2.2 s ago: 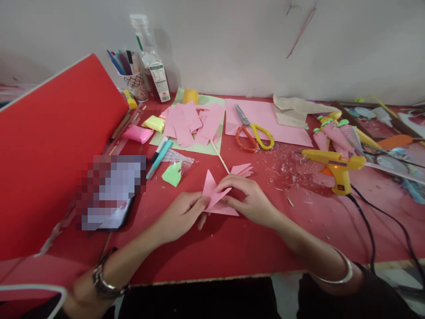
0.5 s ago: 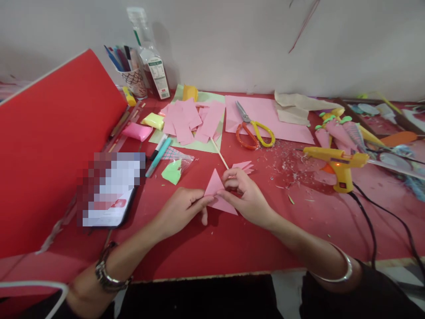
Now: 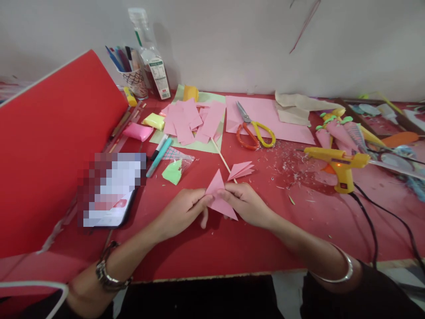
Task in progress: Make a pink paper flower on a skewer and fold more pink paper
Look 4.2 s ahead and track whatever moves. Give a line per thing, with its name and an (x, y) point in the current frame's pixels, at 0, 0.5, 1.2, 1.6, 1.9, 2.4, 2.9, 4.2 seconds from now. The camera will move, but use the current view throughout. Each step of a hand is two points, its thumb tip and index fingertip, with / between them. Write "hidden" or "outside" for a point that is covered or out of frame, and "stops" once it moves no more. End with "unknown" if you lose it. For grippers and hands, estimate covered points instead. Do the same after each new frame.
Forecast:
folded pink paper triangle: (218, 196) (216, 188) (218, 187) (215, 189) (214, 190) (208, 199) (209, 191) (215, 179)
left hand: (215, 196)/(206, 221) (212, 195)/(210, 219) (219, 200)/(211, 229) (219, 200)/(211, 220) (217, 198)/(211, 217) (215, 196)/(205, 218) (213, 195)/(208, 213) (207, 188)/(205, 205)
right hand: (219, 190)/(224, 204) (221, 194)/(214, 197) (219, 190)/(222, 183) (216, 195)/(224, 200) (216, 199)/(220, 214) (212, 207)/(227, 221) (214, 200)/(219, 220) (241, 171)/(234, 168)

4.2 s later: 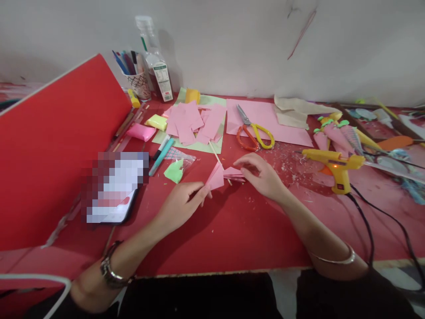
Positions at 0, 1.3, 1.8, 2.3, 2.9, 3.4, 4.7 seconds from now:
folded pink paper triangle: (216, 178) (189, 177) (188, 178) (188, 178) hidden hidden (169, 202)
folded pink paper triangle: (234, 174) (210, 178) (213, 196) (216, 196) (215, 194) (213, 191) (220, 193)
wooden skewer: (216, 155) (216, 155) (216, 155) (222, 152) (223, 194) hidden (220, 195)
left hand: (208, 187)/(206, 203) (182, 185)/(171, 183) (203, 199)/(202, 201) (207, 207)/(214, 199) (208, 202)/(216, 197) (207, 201)/(211, 201) (175, 211)/(177, 185)
right hand: (240, 171)/(234, 168) (216, 183)/(207, 173) (214, 187)/(208, 184) (232, 162)/(227, 160) (232, 200)/(227, 199) (216, 211)/(212, 200) (234, 194)/(230, 198)

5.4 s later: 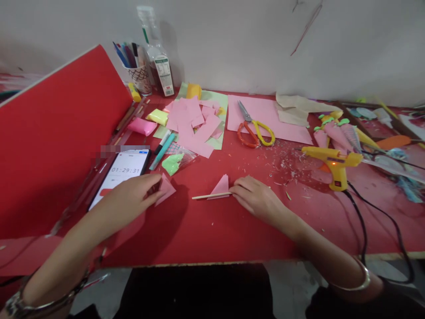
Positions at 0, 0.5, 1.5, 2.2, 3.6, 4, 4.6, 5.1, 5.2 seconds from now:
folded pink paper triangle: (165, 190) (176, 182) (194, 169) stops
wooden skewer: (222, 195) (222, 197) (213, 192) (221, 190) (218, 195) (221, 195) (222, 191) (221, 195) (222, 195)
left hand: (164, 189)/(156, 197) (205, 184)/(211, 174) (209, 194)/(212, 192) (190, 190)/(194, 175) (188, 191)/(189, 164) (205, 198)/(213, 197) (212, 195)/(213, 195) (209, 197)/(208, 204) (209, 196)/(208, 203)
right hand: (235, 193)/(231, 196) (233, 200)/(230, 202) (215, 197)/(214, 195) (218, 192)/(215, 193) (218, 193)/(215, 194) (220, 198)/(219, 201) (221, 199)/(218, 199) (220, 198)/(219, 202) (219, 199)/(218, 202)

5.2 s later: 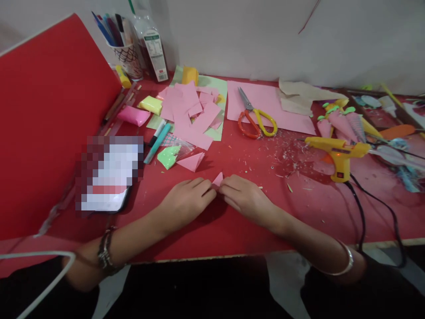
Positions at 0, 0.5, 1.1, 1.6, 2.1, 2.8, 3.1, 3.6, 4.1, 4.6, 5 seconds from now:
left hand: (209, 191)/(208, 197) (210, 190)/(206, 193) (203, 190)/(205, 195) (210, 190)/(207, 192) (205, 191)/(211, 190) (203, 191)/(212, 191) (200, 196)/(209, 192) (203, 199)/(207, 195) (199, 197)/(205, 196) (200, 187)/(204, 192) (204, 185)/(202, 190)
right hand: (220, 193)/(218, 196) (217, 189)/(216, 193) (220, 189)/(217, 192) (222, 192)/(220, 195) (228, 192)/(225, 198) (231, 204)/(221, 189) (231, 209)/(221, 190) (232, 206)/(220, 191) (224, 192)/(218, 194) (220, 189)/(217, 193) (218, 190)/(216, 192)

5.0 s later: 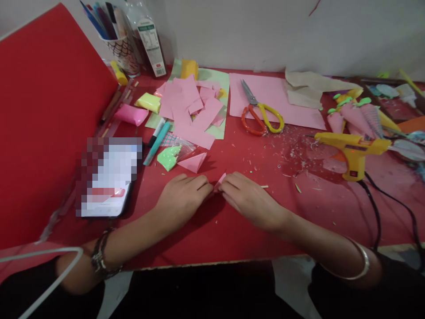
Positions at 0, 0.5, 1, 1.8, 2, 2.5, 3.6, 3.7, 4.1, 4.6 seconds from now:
folded pink paper triangle: (221, 181) (219, 181) (220, 179) (216, 184) (221, 186) (227, 191) (214, 194) (214, 194) (228, 193) hidden
wooden skewer: (223, 189) (223, 186) (223, 186) (222, 188) (226, 193) (222, 197) (226, 190) (226, 190) (220, 200) (239, 191)
left hand: (207, 187)/(204, 193) (214, 190)/(204, 193) (213, 188)/(203, 193) (202, 186)/(197, 198) (202, 190)/(202, 198) (209, 198)/(204, 204) (212, 196)/(195, 205) (213, 197)/(196, 207) (217, 200)/(199, 201) (216, 193)/(197, 211)
right hand: (221, 192)/(219, 194) (220, 191)/(218, 193) (220, 191)/(219, 191) (221, 192)/(216, 189) (219, 197)/(217, 166) (221, 204)/(224, 199) (219, 199)/(213, 198) (220, 198)/(214, 197) (219, 202)/(219, 213) (224, 193)/(220, 195)

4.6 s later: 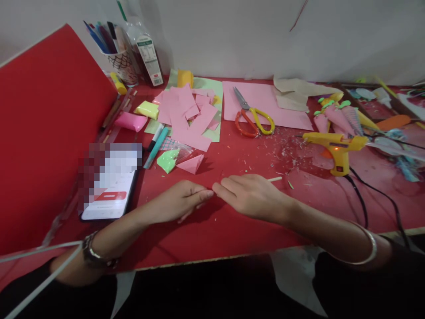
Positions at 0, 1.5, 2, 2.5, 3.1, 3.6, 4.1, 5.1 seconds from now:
folded pink paper triangle: hidden (216, 192) (215, 189) (218, 185) (216, 186) (218, 188) (218, 186) (240, 139)
wooden skewer: (236, 188) (219, 192) (233, 182) (237, 174) (241, 169) (238, 175) (237, 175) (235, 136)
left hand: (214, 191)/(197, 208) (210, 189)/(200, 195) (214, 190)/(197, 212) (217, 186)/(196, 207) (213, 188)/(189, 211) (217, 189)/(192, 214) (213, 186)/(199, 213) (192, 176)/(192, 167)
right hand: (221, 190)/(218, 193) (215, 196)/(224, 202) (223, 183)/(224, 187) (226, 177)/(220, 170) (224, 179)/(215, 169) (226, 179)/(217, 172) (229, 178)/(222, 174) (243, 148)/(233, 137)

